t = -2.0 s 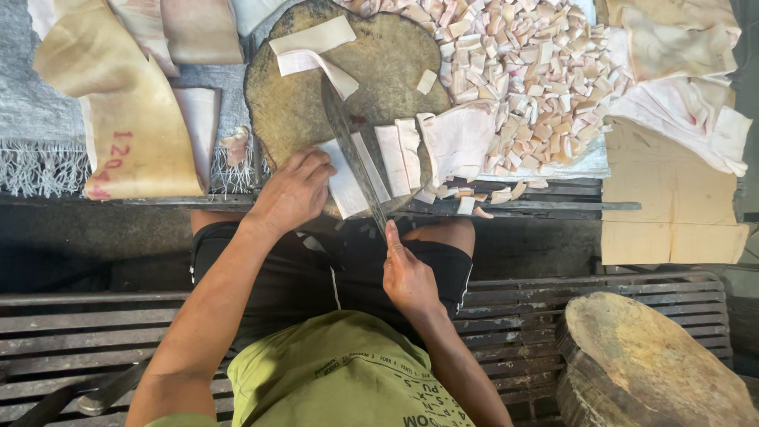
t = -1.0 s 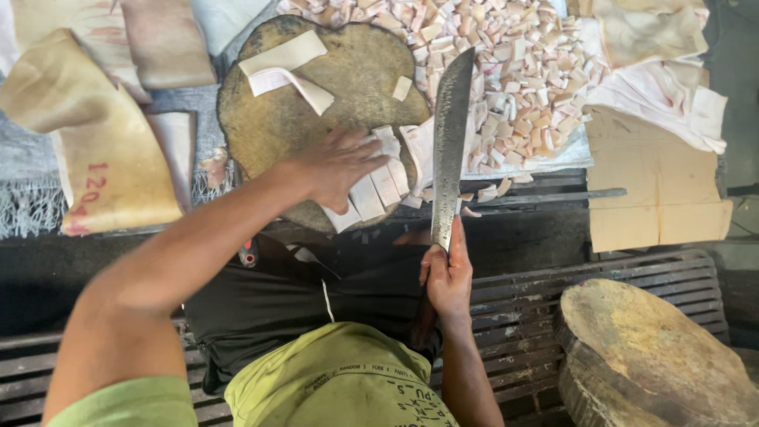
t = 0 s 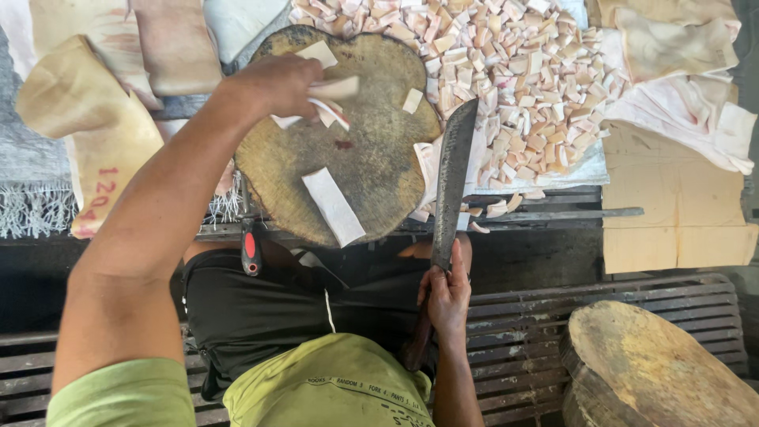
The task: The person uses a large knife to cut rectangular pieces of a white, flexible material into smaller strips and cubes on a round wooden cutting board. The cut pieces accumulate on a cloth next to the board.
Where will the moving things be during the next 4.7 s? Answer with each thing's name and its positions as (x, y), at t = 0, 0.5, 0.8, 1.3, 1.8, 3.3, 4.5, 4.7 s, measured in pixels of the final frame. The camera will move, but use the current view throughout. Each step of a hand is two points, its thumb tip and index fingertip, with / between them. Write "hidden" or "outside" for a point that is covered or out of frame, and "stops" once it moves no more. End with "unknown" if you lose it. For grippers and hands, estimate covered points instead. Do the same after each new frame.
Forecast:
large machete knife: (451, 190) (434, 195) (415, 175) (387, 180) (376, 183) (356, 188) (452, 158) (451, 160)
wide white pork skin strip: (333, 206) (344, 211) (365, 196) (358, 204) (352, 205) (350, 207) hidden hidden
pork skin strip with red numbers: (331, 111) (307, 116) (307, 116) (307, 116) (307, 116) (307, 116) (334, 126) (340, 142)
straight pale pork skin strip: (333, 88) (306, 79) stops
pinkish white pork skin strip: (324, 99) (280, 65) stops
left hand: (318, 125)/(334, 81) (331, 218)/(335, 179) (351, 216)/(340, 185) (328, 223)/(334, 196) (330, 222)/(332, 200) (341, 226)/(340, 198) (333, 143)/(317, 116) (351, 164)/(342, 141)
right hand: (437, 269)/(458, 239) (427, 271)/(445, 238) (421, 268)/(439, 232) (415, 277)/(418, 241) (413, 275)/(420, 242) (399, 290)/(399, 253) (450, 234)/(464, 203) (445, 241)/(459, 210)

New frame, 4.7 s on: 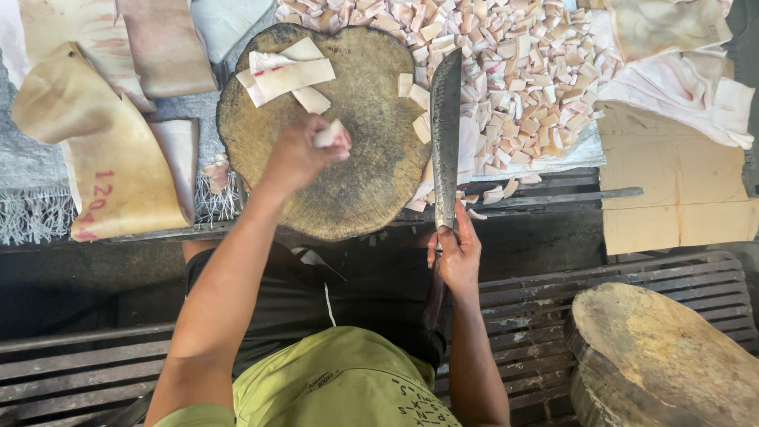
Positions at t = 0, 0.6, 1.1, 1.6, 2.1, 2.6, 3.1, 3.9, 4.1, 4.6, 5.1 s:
large machete knife: (445, 148) (458, 136) (445, 138) (439, 137) (443, 141) (444, 150) (386, 171) (446, 69) (389, 99) (400, 132) (400, 144)
pork skin strip with red numbers: (332, 135) (363, 198) (349, 208) (350, 204) (352, 200) (349, 202) (350, 200) hidden hidden hidden hidden
straight pale pork skin strip: (295, 76) (295, 76) (295, 76) (295, 76) (295, 76) (295, 76) (295, 76) (295, 76) (304, 61) (294, 77) (361, 181)
pinkish white pork skin strip: (268, 62) (268, 62) (268, 62) (268, 62) (268, 62) (268, 62) (268, 62) (268, 62) (268, 62) (293, 46) (295, 45)
left hand: (345, 157)/(335, 135) (342, 223)/(348, 203) (329, 237)/(329, 208) (335, 225)/(333, 203) (342, 219)/(338, 197) (344, 223)/(336, 197) (339, 232)/(332, 217) (323, 154)/(320, 121) (299, 84)/(292, 41) (298, 96)/(299, 82) (337, 201)/(350, 180)
right hand: (443, 230)/(456, 199) (447, 261)/(468, 232) (443, 270)/(461, 238) (440, 270)/(459, 238) (440, 275)/(457, 242) (431, 282)/(451, 253) (419, 287)/(426, 250) (452, 170)/(463, 134) (407, 187)/(415, 152) (406, 206)/(415, 176) (416, 242)/(427, 206)

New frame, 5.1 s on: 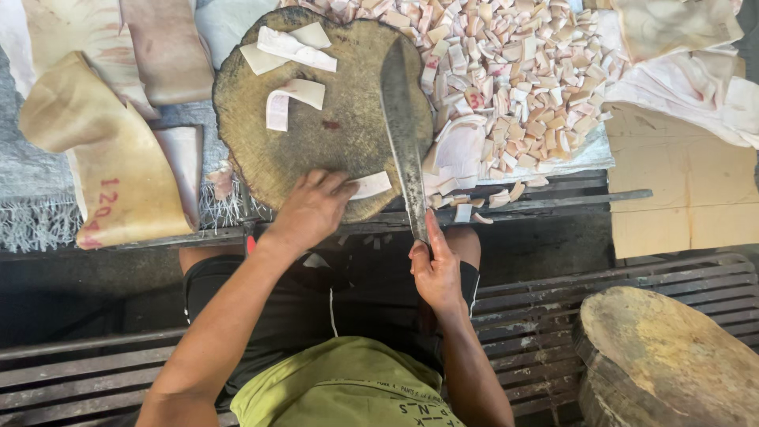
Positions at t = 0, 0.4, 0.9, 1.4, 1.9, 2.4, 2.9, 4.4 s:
large machete knife: (404, 148) (412, 150) (374, 174) (362, 181) (355, 183) (356, 190) (418, 147) (372, 175)
straight pale pork skin strip: (365, 186) (357, 192) (358, 193) (355, 194) (346, 199) (347, 195) hidden hidden
twisted pork skin strip: (291, 94) (291, 94) (291, 94) (291, 94) (291, 94) (291, 94) (304, 97) (348, 206)
left hand: (341, 206)/(354, 185) (330, 219)/(331, 190) (341, 215)/(338, 192) (348, 209)/(343, 187) (340, 216)/(332, 189) (269, 135)/(265, 113) (302, 105)/(298, 102) (331, 221)/(328, 198)
right hand: (421, 247)/(431, 210) (430, 262)/(444, 232) (415, 265)/(423, 236) (406, 274)/(411, 235) (400, 281)/(398, 243) (420, 275)/(418, 241) (439, 244)/(446, 212) (411, 270)/(413, 232)

